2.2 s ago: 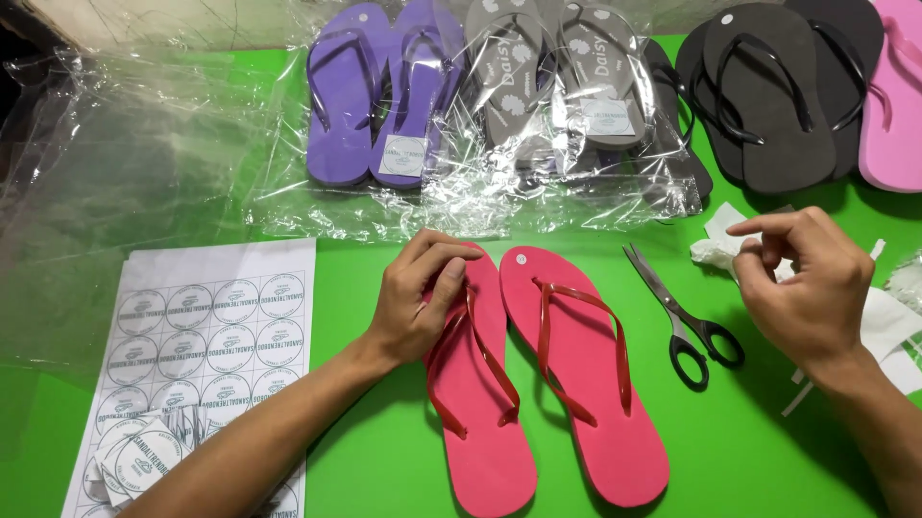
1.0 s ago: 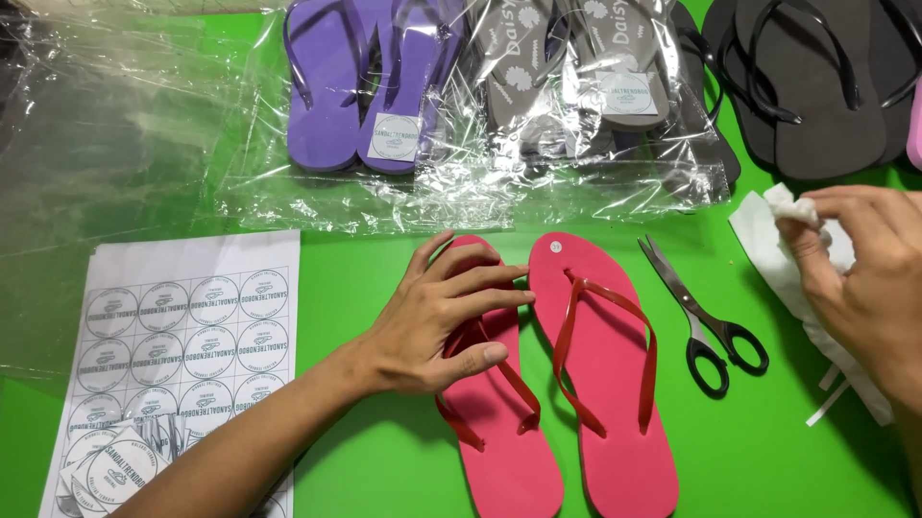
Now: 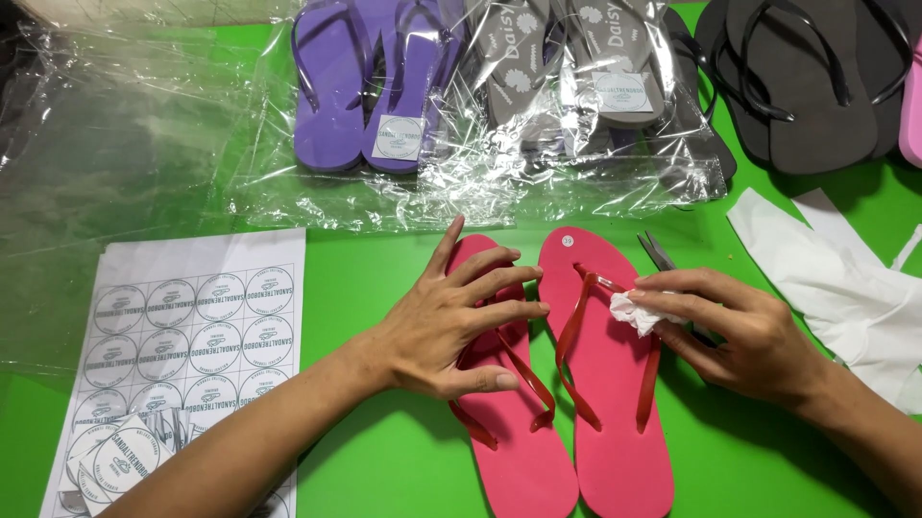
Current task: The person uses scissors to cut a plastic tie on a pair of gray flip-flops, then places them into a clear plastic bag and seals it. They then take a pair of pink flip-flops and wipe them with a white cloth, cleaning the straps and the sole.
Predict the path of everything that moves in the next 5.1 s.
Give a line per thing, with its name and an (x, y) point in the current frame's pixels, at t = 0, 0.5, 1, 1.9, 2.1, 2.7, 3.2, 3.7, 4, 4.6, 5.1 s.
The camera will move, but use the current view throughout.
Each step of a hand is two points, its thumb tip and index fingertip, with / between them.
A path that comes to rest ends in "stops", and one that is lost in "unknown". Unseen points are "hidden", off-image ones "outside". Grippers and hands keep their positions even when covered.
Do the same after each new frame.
crumpled white cloth: (638, 309) (640, 312) (664, 273) (668, 276) (676, 272) (638, 316) (613, 297) (573, 269) (586, 259) (565, 253) (603, 282)
left hand: (517, 386)/(549, 314) (518, 387)/(550, 313) (517, 387)/(550, 310) (498, 357)/(532, 264) (466, 301)/(498, 229) (514, 419)/(559, 343) (529, 425)/(565, 339) (526, 431)/(569, 336) (549, 444)/(582, 337) (542, 419)/(569, 340) (550, 420)/(573, 336)
right hand: (656, 325)/(633, 295) (652, 324)/(630, 295) (682, 284)/(671, 266) (673, 290)/(677, 257) (681, 285)/(694, 255) (653, 330)/(643, 302) (606, 309)/(587, 290) (582, 292)/(557, 267) (592, 270)/(576, 245) (578, 276)/(557, 249) (621, 306)/(588, 283)

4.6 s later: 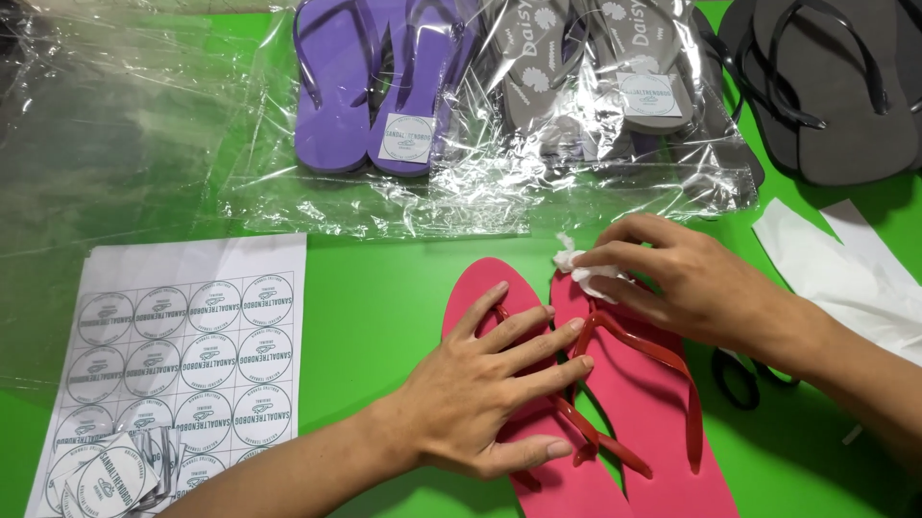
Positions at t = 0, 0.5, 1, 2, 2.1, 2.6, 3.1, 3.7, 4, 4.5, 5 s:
crumpled white cloth: (585, 268) (625, 300) (633, 302) (690, 363) (705, 311) (622, 367) (637, 427) (658, 507) (664, 457) (662, 369) (654, 344)
pink flip-flop with round size sticker: (640, 406) (640, 406) (640, 406) (640, 406) (640, 406) (640, 406) (640, 406) (640, 406) (640, 406) (652, 394) (657, 384)
pink flip-flop without sticker: (530, 406) (530, 406) (530, 406) (530, 406) (530, 406) (530, 406) (530, 406) (530, 406) (530, 406) (513, 418) (508, 416)
left hand: (564, 453)/(590, 363) (572, 453)/(595, 358) (583, 465)/(605, 363) (604, 370)/(626, 289) (604, 370)/(625, 291) (604, 358)/(639, 305) (606, 362)/(639, 304) (599, 344)/(631, 292) (595, 353)/(624, 274) (548, 383)/(667, 328) (601, 307)/(591, 253)
right hand: (597, 292)/(575, 262) (644, 325)/(609, 300) (652, 332)/(622, 298) (699, 378)/(680, 371) (718, 336)/(694, 302) (662, 389)/(616, 367) outside outside (680, 484)/(649, 469) (670, 394)/(650, 369) (652, 373)/(636, 344)

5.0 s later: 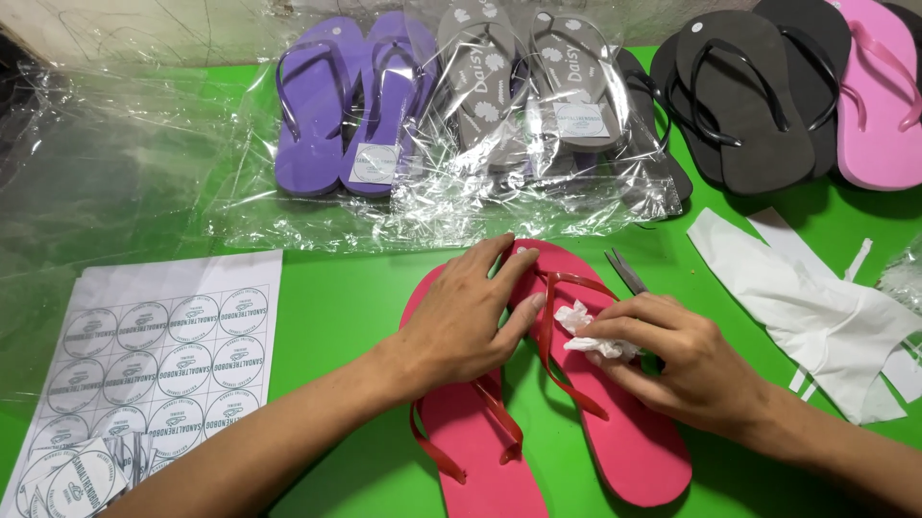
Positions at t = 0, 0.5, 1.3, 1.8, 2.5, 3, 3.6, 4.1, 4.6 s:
crumpled white cloth: (594, 332) (595, 299) (595, 430) (564, 358) (585, 309) (567, 332) (470, 193) (476, 277) (516, 275)
pink flip-flop with round size sticker: (601, 371) (590, 321) (529, 290) (536, 294) (551, 290) (534, 314) (532, 334) (538, 332) (536, 326)
pink flip-flop without sticker: (467, 403) (467, 403) (493, 407) (469, 419) stops
left hand: (542, 298)/(535, 254) (507, 247)/(524, 232) (474, 228)/(474, 224) (479, 235)/(486, 235) (502, 268)/(484, 195) (516, 310)/(508, 215) (517, 310)/(498, 198) (508, 316)/(483, 196) (474, 241)/(501, 209)
right hand: (595, 359)/(577, 333) (605, 319)/(594, 304) (624, 441)/(599, 443) (582, 371)/(565, 363) (587, 332)/(574, 309) (574, 357)/(555, 333) (489, 208)/(464, 191) (484, 308)/(478, 283) (529, 284)/(517, 282)

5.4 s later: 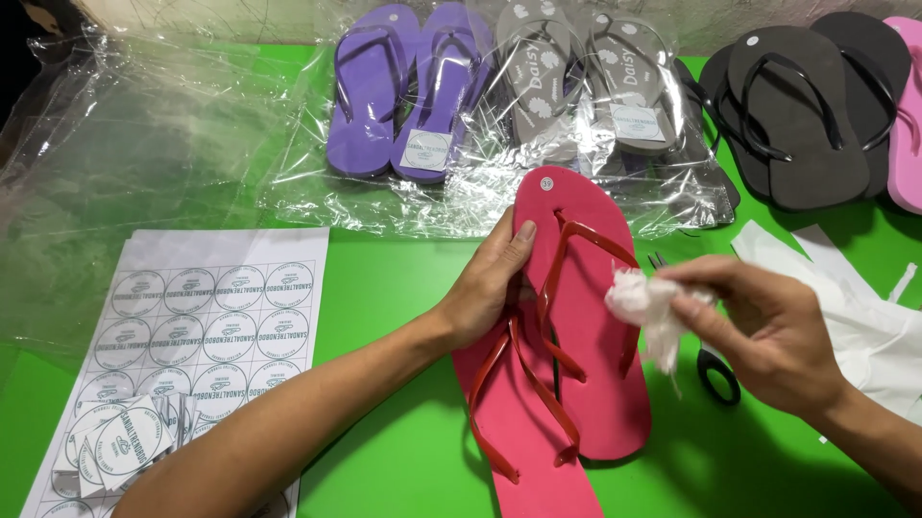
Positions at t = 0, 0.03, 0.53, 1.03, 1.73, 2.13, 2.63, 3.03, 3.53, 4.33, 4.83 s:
crumpled white cloth: (651, 308) (661, 287) (664, 241) (573, 274) (563, 249) (655, 341) (628, 373) (649, 435) (597, 400) (626, 325) (609, 351)
pink flip-flop with round size sticker: (585, 312) (586, 313) (600, 321) (585, 333) (587, 332) (585, 324) (581, 324) (582, 315) (575, 306) (593, 310) (592, 322)
left hand: (530, 223)/(557, 193) (530, 223)/(558, 194) (543, 237)/(556, 215) (564, 254)/(540, 234) (557, 265)/(543, 224) (556, 255)/(541, 215) (555, 253)/(538, 216) (551, 245)/(533, 216) (542, 233)/(524, 210) (562, 274)/(561, 200) (559, 291)/(526, 166)
right hand: (681, 303)/(671, 269) (692, 285)/(687, 241) (661, 274)/(670, 228) (577, 296)/(564, 290) (591, 280)/(572, 264) (670, 361)/(656, 357) (637, 411)/(622, 398) (689, 463)/(667, 460) (631, 431)/(600, 417) (632, 360)/(622, 334) (622, 376)/(612, 365)

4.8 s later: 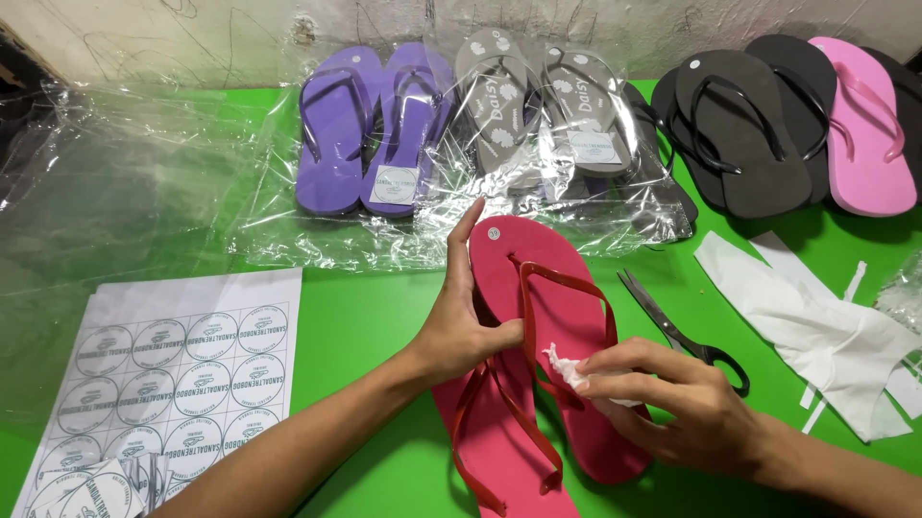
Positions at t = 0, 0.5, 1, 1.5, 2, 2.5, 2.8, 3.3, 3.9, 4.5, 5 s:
crumpled white cloth: (579, 374) (564, 391) (576, 338) (594, 376) (654, 322) (611, 323) (625, 379) (608, 354) (637, 270) (529, 360) (549, 330)
pink flip-flop with round size sticker: (562, 345) (564, 356) (574, 343) (582, 367) (618, 293) (631, 312) (614, 243) (587, 233) (571, 235) (540, 221) (551, 227)
left hand: (527, 318)/(486, 198) (517, 311)/(505, 214) (551, 359)/(537, 230) (544, 340)/(529, 224) (506, 264)/(509, 242) (518, 316)/(551, 252) (501, 284)/(507, 249) (550, 353)/(522, 259) (527, 277)/(528, 271) (504, 259)/(509, 255) (518, 273)/(527, 259)
right hand: (595, 398)/(582, 388) (596, 410)/(569, 410) (582, 358)/(568, 339) (628, 386)/(600, 391) (687, 351)/(691, 358) (651, 339)/(615, 332) (645, 381)/(604, 371) (630, 358)/(586, 315) (640, 287)/(655, 261) (568, 390)/(533, 379) (566, 360)/(545, 354)

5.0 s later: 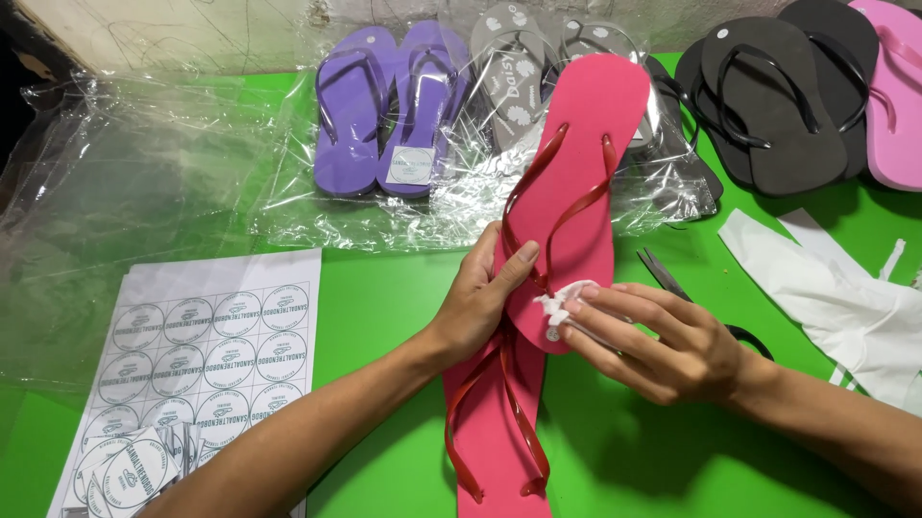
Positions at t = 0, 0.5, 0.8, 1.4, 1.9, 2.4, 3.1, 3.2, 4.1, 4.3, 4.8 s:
crumpled white cloth: (568, 305) outside (846, 175) (694, 99) (788, 76) (644, 172) (598, 241) (624, 268) (546, 298) (564, 310) (615, 267)
pink flip-flop with round size sticker: (571, 201) (747, 230) (677, 207) (629, 200) (636, 198) (594, 181) (609, 193) (624, 193) (574, 170) (572, 170) (565, 167)
left hand: (537, 248)/(546, 235) (559, 298)/(554, 213) (575, 309)/(590, 263) (566, 292)/(579, 254) (565, 291)/(578, 252) (552, 275)/(559, 240) (556, 281)/(571, 237) (558, 281)/(573, 243) (529, 252)/(544, 247) (527, 250)/(544, 245) (526, 249)/(539, 235)
right hand: (585, 336)/(564, 329) (920, 262)/outside (819, 172)/(810, 135) (715, 135)/(683, 106) (797, 90)/(802, 51) (665, 204)/(638, 192) (640, 269)/(612, 258) (663, 273)/(640, 275) (583, 335)/(549, 320) (605, 350)/(574, 337) (647, 296)/(609, 287)

